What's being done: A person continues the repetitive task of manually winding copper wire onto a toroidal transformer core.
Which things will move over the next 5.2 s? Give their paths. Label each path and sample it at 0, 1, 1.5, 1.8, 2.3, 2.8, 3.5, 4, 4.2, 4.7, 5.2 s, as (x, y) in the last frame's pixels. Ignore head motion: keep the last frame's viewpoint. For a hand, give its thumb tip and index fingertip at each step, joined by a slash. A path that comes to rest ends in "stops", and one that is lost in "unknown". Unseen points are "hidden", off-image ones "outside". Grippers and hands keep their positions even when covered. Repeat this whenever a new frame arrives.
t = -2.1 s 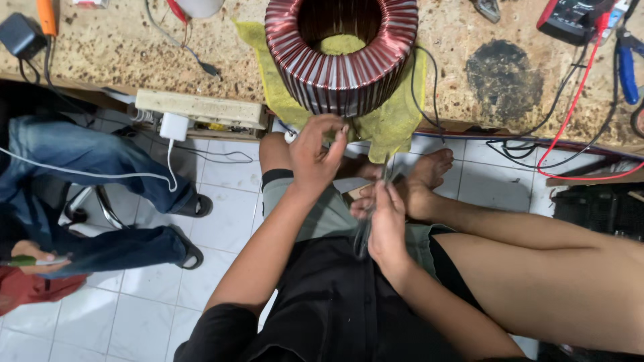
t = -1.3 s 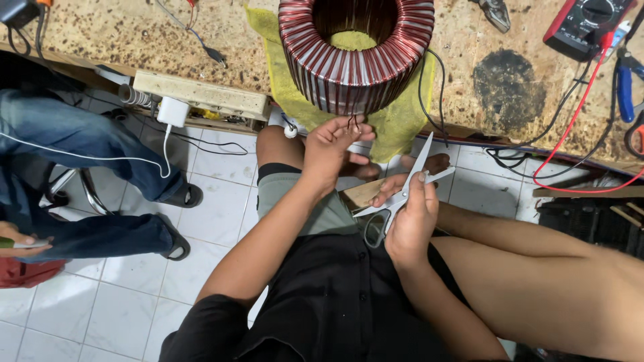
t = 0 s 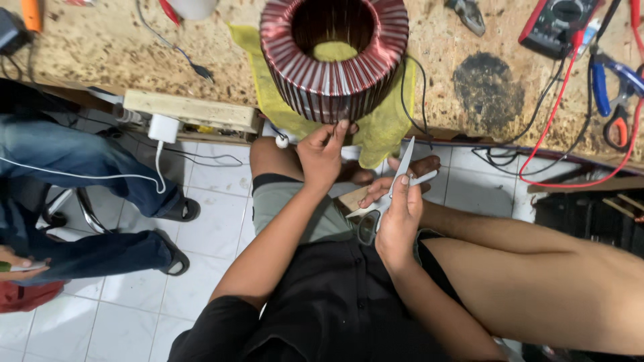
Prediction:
scissors with dark handles: (388, 197) (408, 138) (387, 127) (388, 130) (390, 125) (405, 125) (367, 153) (373, 163) (371, 148) (370, 151) (365, 186)
copper wire end: (344, 123) (337, 133) (340, 131) (343, 130) (345, 136) stops
left hand: (345, 120)/(350, 131) (329, 134)/(342, 125) (335, 132)/(343, 127) (333, 134)/(345, 129) (332, 137)/(343, 131) (335, 136)/(338, 135) (335, 134)/(346, 129) (335, 131)/(346, 131) (332, 133)/(345, 131) (330, 133)/(343, 132) (339, 131)/(348, 130)
right hand: (406, 177)/(390, 163) (391, 145)/(391, 144) (347, 147)/(365, 126) (350, 148)/(365, 130) (347, 157)/(372, 133) (363, 156)/(387, 144) (334, 152)/(359, 151) (335, 158)/(365, 159) (336, 150)/(365, 143) (328, 153)/(363, 148) (356, 178)/(357, 157)

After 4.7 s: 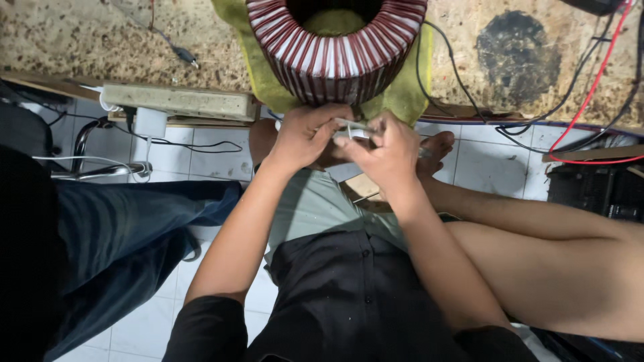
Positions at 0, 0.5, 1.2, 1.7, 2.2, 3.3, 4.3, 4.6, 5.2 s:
scissors with dark handles: (382, 136) (380, 177) (379, 174) (378, 174) (388, 172) (374, 157) (367, 151) (361, 148) (362, 154)
copper wire end: (349, 129) (352, 125) (357, 119) (360, 120) (360, 117) (356, 118) (352, 112) (350, 114) (351, 118)
left hand: (338, 119)/(352, 117) (348, 117)/(358, 115) (352, 121)/(357, 114) (352, 120)/(357, 113) (353, 118)/(358, 111) (352, 120)/(357, 112) (336, 117)/(350, 115) (340, 123)/(350, 117) (339, 125)/(352, 116)
right hand: (335, 141)/(374, 132) (368, 168)/(369, 145) (374, 147)/(382, 128) (371, 154)/(389, 133) (383, 150)/(400, 129) (357, 139)/(368, 117) (365, 138)/(368, 122) (360, 131)/(361, 120) (349, 141)/(346, 136)

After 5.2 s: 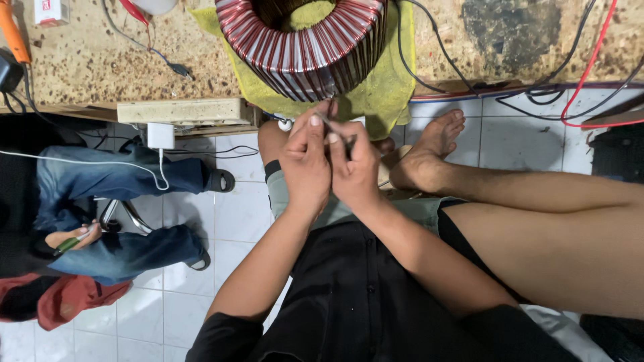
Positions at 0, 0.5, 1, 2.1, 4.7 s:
scissors with dark handles: (347, 144) (367, 133) (367, 139) (380, 135) (380, 155)
left hand: (317, 118)/(330, 107) (313, 120)/(329, 113) (326, 125)/(331, 112) (327, 123)/(325, 110) (289, 242)/(278, 197)
right hand: (333, 133)/(330, 128) (357, 121)/(350, 121) (342, 120)/(343, 122) (372, 116)/(369, 114) (389, 117)/(379, 121)

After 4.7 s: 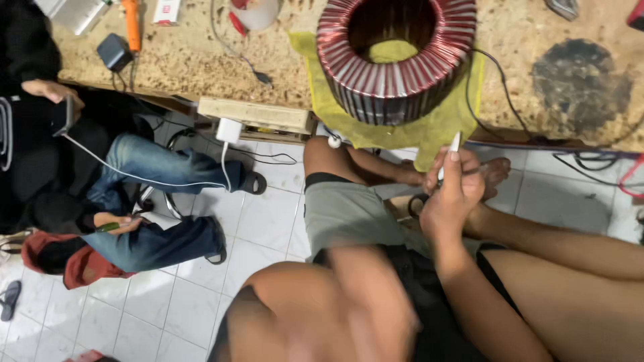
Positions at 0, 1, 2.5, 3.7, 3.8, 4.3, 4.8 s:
left hand: (354, 243)/(353, 201) (390, 78)/(394, 59) (377, 65)/(387, 64) (391, 98)/(394, 85) (370, 114)/(371, 102) (385, 136)/(398, 127) (393, 133)/(403, 128)
right hand: (455, 150)/(443, 152) (453, 152)/(443, 154) (440, 154)/(430, 157) (439, 156)/(431, 157) (441, 156)/(432, 154) (434, 156)/(423, 154) (450, 167)/(433, 133)

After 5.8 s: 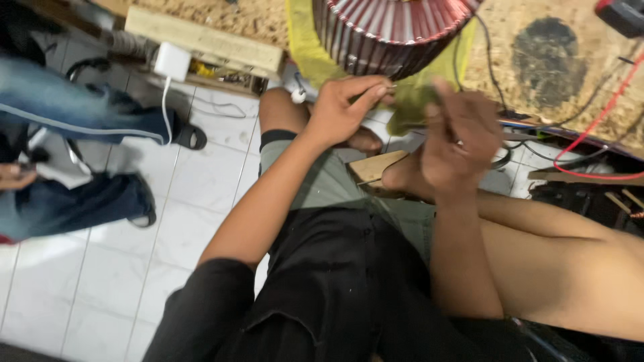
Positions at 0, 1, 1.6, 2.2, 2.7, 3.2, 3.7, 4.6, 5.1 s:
scissors with dark handles: (458, 136) (412, 140) (427, 143) (421, 138) (389, 140) (379, 136) stops
copper wire end: (389, 87) (389, 95) (387, 86) (376, 87) (392, 93) (390, 97) (393, 97) stops
left hand: (382, 95)/(390, 88) (384, 97)/(393, 91) (384, 86)/(389, 104) (359, 82)/(368, 105) (389, 84)/(403, 104) (388, 95)/(406, 92) (389, 94)/(408, 87) (391, 95)/(403, 87) (400, 81)/(407, 101)
right hand: (420, 106)/(436, 90) (392, 118)/(401, 94) (405, 114)/(413, 92) (405, 109)/(409, 88) (392, 128)/(400, 103) (384, 117)/(393, 104) (385, 122)/(390, 112) (395, 125)/(396, 116) (395, 120)/(394, 113)

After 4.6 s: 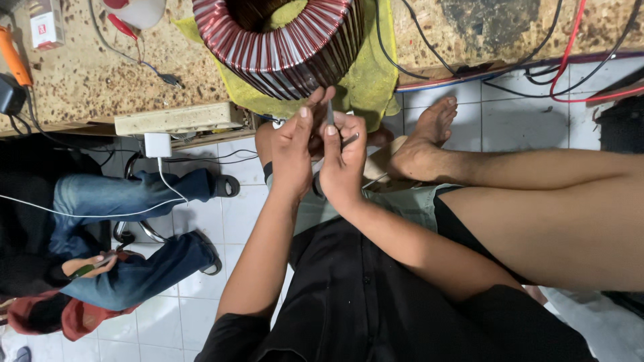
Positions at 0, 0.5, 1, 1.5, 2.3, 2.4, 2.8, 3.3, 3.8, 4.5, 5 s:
scissors with dark handles: (331, 144) (323, 143) (324, 141) (318, 138) (337, 139) (347, 137) (380, 124) (387, 121) (439, 64) outside outside
copper wire end: (316, 105) (313, 102) (311, 104) (312, 103) (314, 99) (320, 97) (325, 107) (329, 111) (316, 106) (305, 105) (293, 96)
left hand: (307, 106)/(325, 90) (308, 90)/(330, 102) (308, 96)/(330, 100) (308, 92)/(328, 100) (310, 91)/(328, 102) (322, 102)/(328, 98) (305, 112)/(317, 107) (317, 101)/(333, 100) (307, 110)/(307, 110) (299, 113)/(301, 107) (291, 107)/(295, 107)
right hand: (335, 126)/(332, 118) (328, 124)/(325, 117) (332, 123)/(329, 114) (319, 124)/(319, 111) (339, 120)/(341, 109) (354, 117)/(357, 107) (371, 107)/(367, 98) (335, 161)/(355, 121) (366, 150)/(405, 133) (376, 55)/(408, 26) (386, 47)/(394, 16)

